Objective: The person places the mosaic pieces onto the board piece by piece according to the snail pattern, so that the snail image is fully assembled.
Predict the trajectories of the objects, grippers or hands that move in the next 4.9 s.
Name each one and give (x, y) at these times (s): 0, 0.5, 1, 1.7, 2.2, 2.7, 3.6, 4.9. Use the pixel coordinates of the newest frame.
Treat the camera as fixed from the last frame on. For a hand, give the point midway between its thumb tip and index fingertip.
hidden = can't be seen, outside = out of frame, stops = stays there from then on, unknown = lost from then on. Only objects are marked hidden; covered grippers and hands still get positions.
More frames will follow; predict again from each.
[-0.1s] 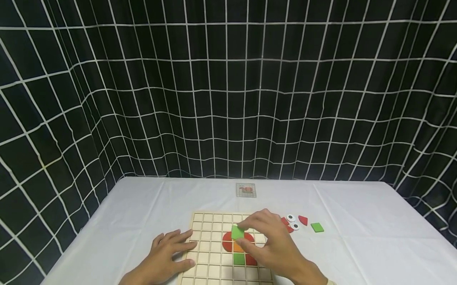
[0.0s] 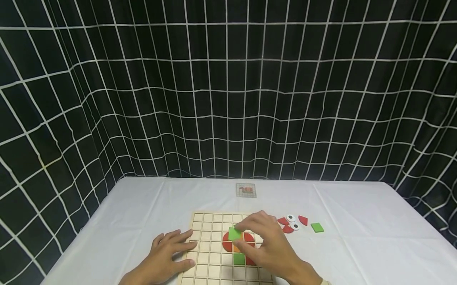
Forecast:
green square tile: (235, 234) (227, 247) (227, 257) stops
right hand: (243, 228) (236, 239) (235, 248) (236, 249) (238, 245) (261, 215) (304, 196) (306, 209)

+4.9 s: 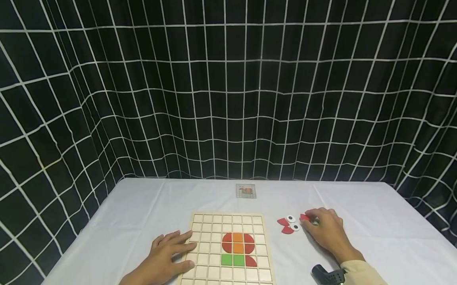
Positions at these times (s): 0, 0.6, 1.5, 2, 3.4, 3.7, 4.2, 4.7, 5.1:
red quarter-circle tile: (304, 219) (295, 206) (264, 210) (234, 225) (215, 257) stops
right hand: (306, 209) (298, 200) (268, 206) (240, 218) (224, 247) (223, 249) (225, 249) (227, 242) (241, 219)

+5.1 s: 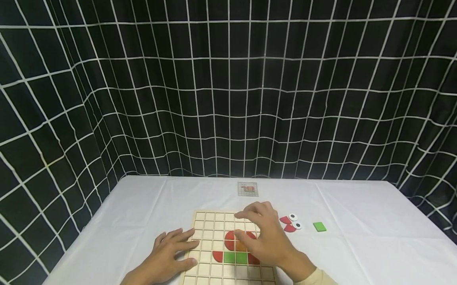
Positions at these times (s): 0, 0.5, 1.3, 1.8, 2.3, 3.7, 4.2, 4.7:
green square tile: (320, 226) (320, 226) (320, 226) (320, 226) (320, 226) (317, 206) (297, 202) (260, 204)
right hand: (244, 218) (285, 200) (319, 199) (319, 210) (320, 216) (318, 202) (300, 200) (266, 200)

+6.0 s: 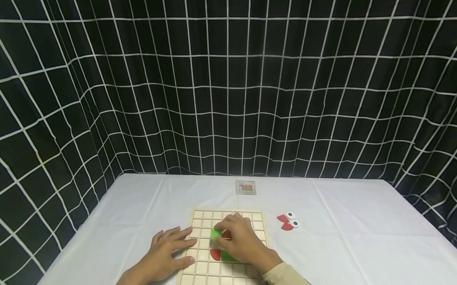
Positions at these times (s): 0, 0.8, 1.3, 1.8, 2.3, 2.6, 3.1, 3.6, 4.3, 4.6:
right hand: (225, 226) (224, 232) (235, 221) (245, 209) (275, 195) (289, 197) (290, 209) (287, 216) (285, 220) (285, 220)

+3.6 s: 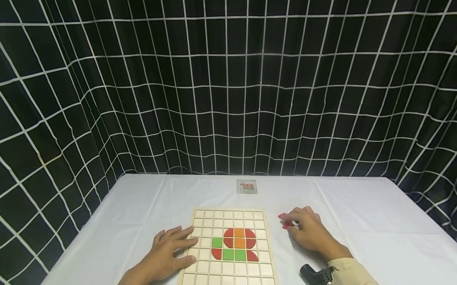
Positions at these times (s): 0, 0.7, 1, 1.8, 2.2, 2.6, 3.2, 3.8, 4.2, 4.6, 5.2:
red quarter-circle tile: (286, 226) (286, 226) (285, 226) (283, 215) (275, 204) (259, 200) (228, 202) (219, 215) (217, 226) (218, 230) (216, 232)
right hand: (289, 215) (287, 219) (287, 218) (284, 208) (276, 199) (261, 195) (233, 197) (224, 207) (224, 217) (223, 222) (226, 221)

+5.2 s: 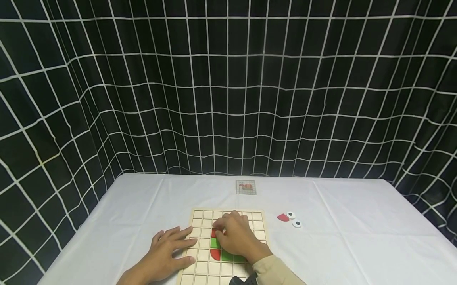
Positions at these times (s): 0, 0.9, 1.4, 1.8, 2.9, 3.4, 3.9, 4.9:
red quarter-circle tile: (283, 218) (283, 218) (283, 218) (283, 218) (282, 217) (282, 218) (280, 218) (266, 195)
right hand: (225, 222) (234, 205) (260, 188) (280, 187) (282, 208) (283, 210) (284, 210) (273, 191)

